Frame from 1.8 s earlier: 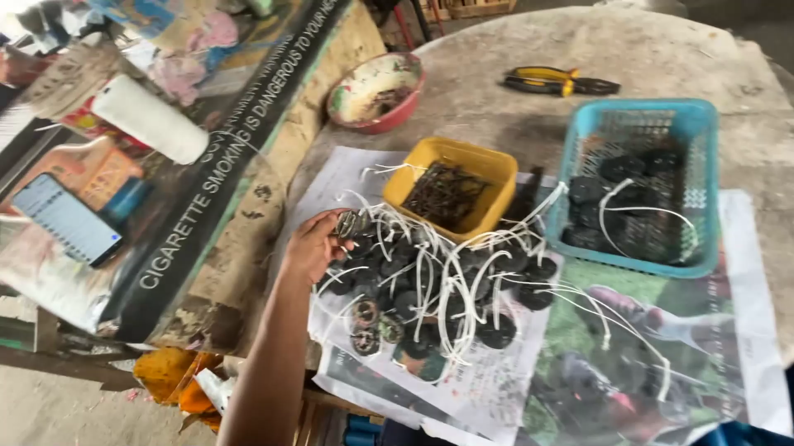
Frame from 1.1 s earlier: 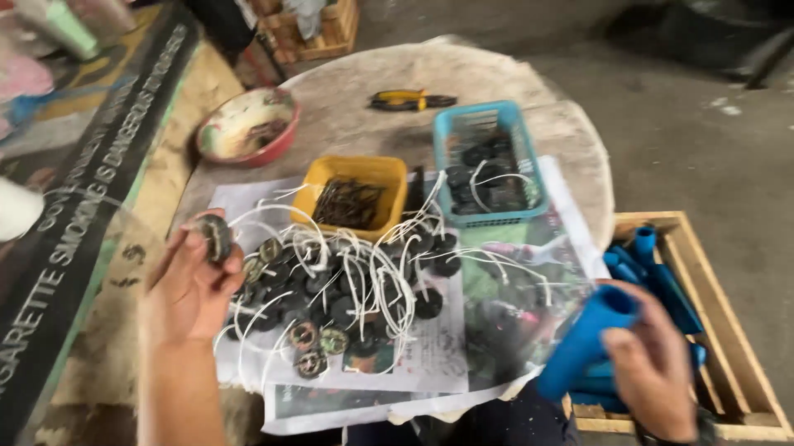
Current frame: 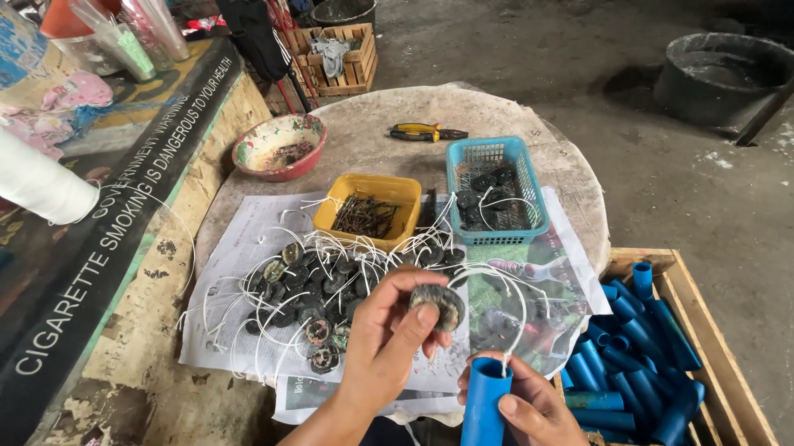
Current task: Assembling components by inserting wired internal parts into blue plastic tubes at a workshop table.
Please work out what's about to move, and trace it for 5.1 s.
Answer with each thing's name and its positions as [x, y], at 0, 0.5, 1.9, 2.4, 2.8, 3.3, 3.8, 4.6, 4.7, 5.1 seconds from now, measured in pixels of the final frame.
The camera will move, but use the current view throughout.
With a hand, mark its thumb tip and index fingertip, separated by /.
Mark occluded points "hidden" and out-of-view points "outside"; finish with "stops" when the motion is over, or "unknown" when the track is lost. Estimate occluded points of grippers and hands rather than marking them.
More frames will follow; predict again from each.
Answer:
blue plastic tube: [485, 405] [493, 404] [547, 353] [520, 343] [500, 380] [494, 373] [497, 357] [496, 365] [496, 366] [570, 342]
round dark disc with white string: [435, 308] [411, 336] [392, 401] [430, 382] [462, 366] [477, 350] [481, 335] [498, 342] [512, 335] [590, 272]
left hand: [433, 309]/[443, 286] [409, 336]/[420, 313] [394, 405]/[415, 363] outside/[472, 438] [465, 363]/[486, 341] [481, 351]/[490, 318] [494, 360]/[486, 301] [507, 371]/[501, 310] [506, 382]/[495, 304] [474, 385]/[468, 346]
right hand: [503, 389]/[475, 358] [508, 392]/[480, 357] [534, 362]/[528, 315] [515, 363]/[517, 312] [497, 399]/[494, 345] [486, 385]/[490, 336] [493, 367]/[496, 316] [496, 384]/[494, 340] [503, 370]/[504, 333] [608, 300]/[577, 281]

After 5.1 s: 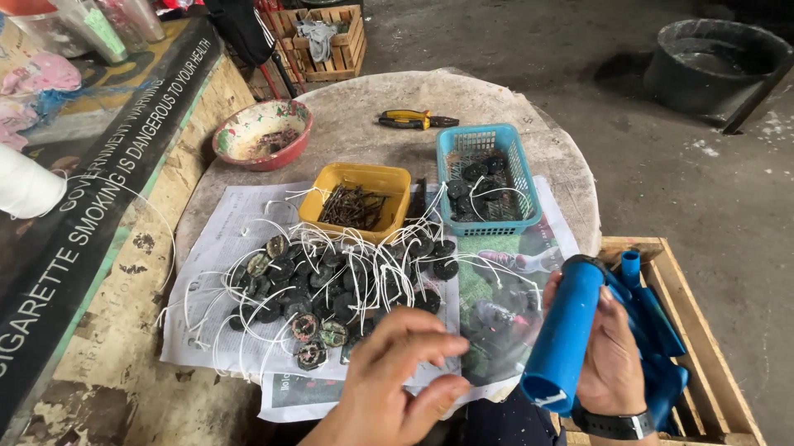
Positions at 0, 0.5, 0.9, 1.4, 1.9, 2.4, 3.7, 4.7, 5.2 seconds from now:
blue plastic tube: [563, 334] [537, 333] [499, 308] [489, 308] [474, 346] [488, 354] [499, 323] [502, 333] [509, 332]
round dark disc with white string: [584, 263] [554, 273] hidden hidden hidden hidden hidden hidden hidden
left hand: [467, 385]/[461, 344] [519, 394]/[511, 388] [488, 299]/[489, 303] [445, 285]/[445, 290] [466, 317]/[463, 324] [474, 273]/[472, 276] [371, 168]/[368, 173] [471, 320]/[459, 335] [482, 314]/[462, 343]
right hand: [602, 292]/[570, 272] [574, 295]/[543, 275] [509, 325]/[497, 326] [519, 344]/[513, 309] [505, 339]/[497, 312] [508, 329]/[508, 335] [507, 308]/[510, 343] [522, 294]/[519, 304] [528, 293]/[522, 302]

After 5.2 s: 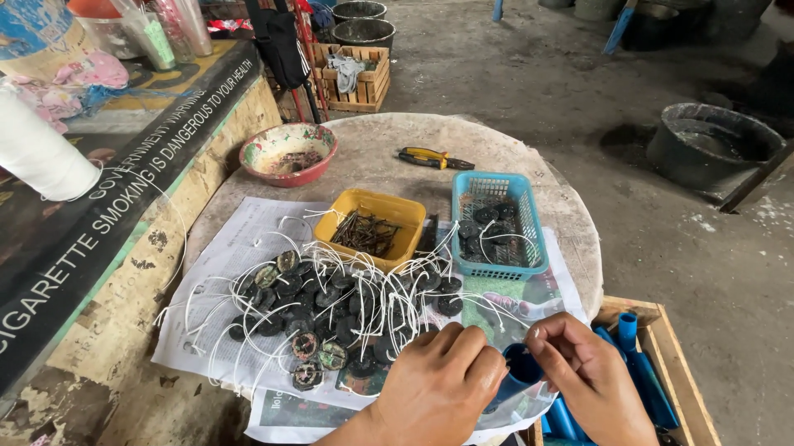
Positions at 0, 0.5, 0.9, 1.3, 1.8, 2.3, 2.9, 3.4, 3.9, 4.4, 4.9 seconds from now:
blue plastic tube: [515, 375] [515, 370] [519, 366] [521, 365] [521, 365] [506, 372] [498, 374] [499, 374] [495, 373] [499, 373] [511, 390]
thin metal nail: hidden hidden hidden hidden hidden [502, 352] [498, 358] [506, 358] [502, 357] [502, 362] [501, 392]
left hand: [497, 351]/[476, 378] [494, 348]/[477, 374] [492, 351]/[481, 371] [494, 352]/[483, 370] [499, 351]/[485, 368] [493, 350]/[471, 356] [471, 347]/[476, 381] [480, 354]/[483, 389] [479, 358]/[449, 379] [480, 365]/[450, 389] [487, 391]/[456, 408]
right hand: [538, 338]/[530, 347] [540, 342]/[535, 346] [540, 336]/[534, 346] [541, 337]/[535, 346] [540, 339]/[535, 348] [517, 369]/[511, 347] [508, 370]/[502, 331] [517, 367]/[505, 335] [520, 349]/[517, 354] [516, 370]/[506, 345] [515, 384]/[518, 392]

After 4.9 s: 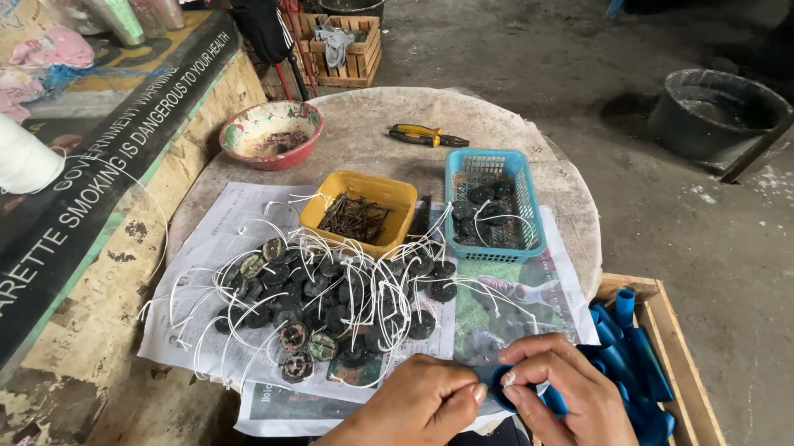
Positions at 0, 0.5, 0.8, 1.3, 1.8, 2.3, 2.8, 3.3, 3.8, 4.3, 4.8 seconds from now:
blue plastic tube: [506, 388] [506, 388] [502, 401] [492, 402] [488, 402] [497, 399] [493, 405] [490, 408] [545, 373] [494, 371] hidden
round dark disc with white string: hidden hidden hidden hidden hidden hidden hidden hidden [441, 387] [428, 375] [474, 383]
thin metal nail: [495, 389] [508, 387] [511, 396] [504, 404] [501, 407] [505, 401] [508, 423] [503, 431] hidden hidden hidden
left hand: [481, 389]/[447, 407] [476, 389]/[446, 407] [481, 400]/[459, 412] [473, 401]/[452, 412] [478, 402]/[437, 416] [484, 411]/[465, 420] [477, 423]/[465, 427] [478, 433]/[459, 430] [440, 419]/[429, 341] [437, 406]/[432, 341] [474, 414]/[472, 345]
right hand: [510, 381]/[514, 389] [496, 403]/[493, 362] [493, 421]/[488, 369] [523, 404]/[519, 404] [519, 408]/[519, 406] [499, 437]/[509, 372] [493, 428]/[501, 392] [486, 431]/[498, 394] [623, 370]/[613, 345] [548, 360]/[533, 341] [505, 418]/[491, 341]

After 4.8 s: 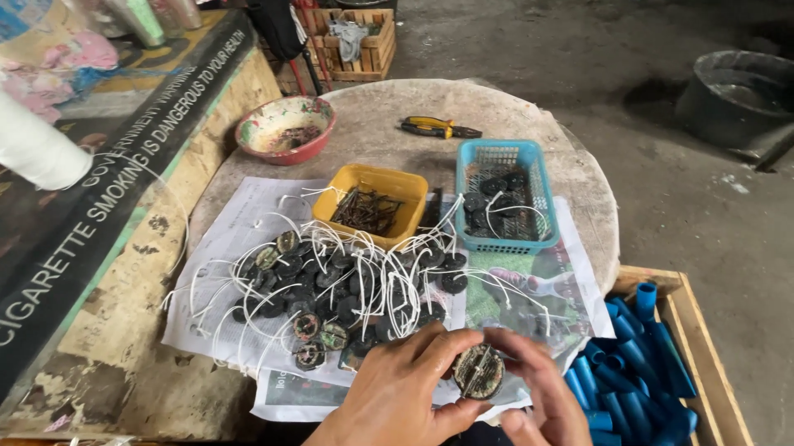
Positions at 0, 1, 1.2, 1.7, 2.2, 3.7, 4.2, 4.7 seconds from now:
blue plastic tube: hidden hidden hidden hidden hidden [449, 372] [464, 386] [481, 402]
round dark disc with white string: [479, 372] [486, 371] [484, 375] [484, 366] [479, 368] [476, 392] [456, 379] [448, 390]
left hand: [478, 402]/[477, 334] [444, 370]/[451, 356] [440, 368]/[447, 359] [459, 378]/[445, 366] [453, 368]/[439, 366] [457, 395]/[441, 405] [459, 419]/[443, 344] [451, 420]/[453, 355]
right hand: [508, 406]/[498, 331] [470, 394]/[469, 340] [465, 396]/[467, 344] [485, 393]/[473, 332] [468, 397]/[461, 338] [470, 424]/[454, 356] [457, 401]/[446, 346] [461, 418]/[455, 356]

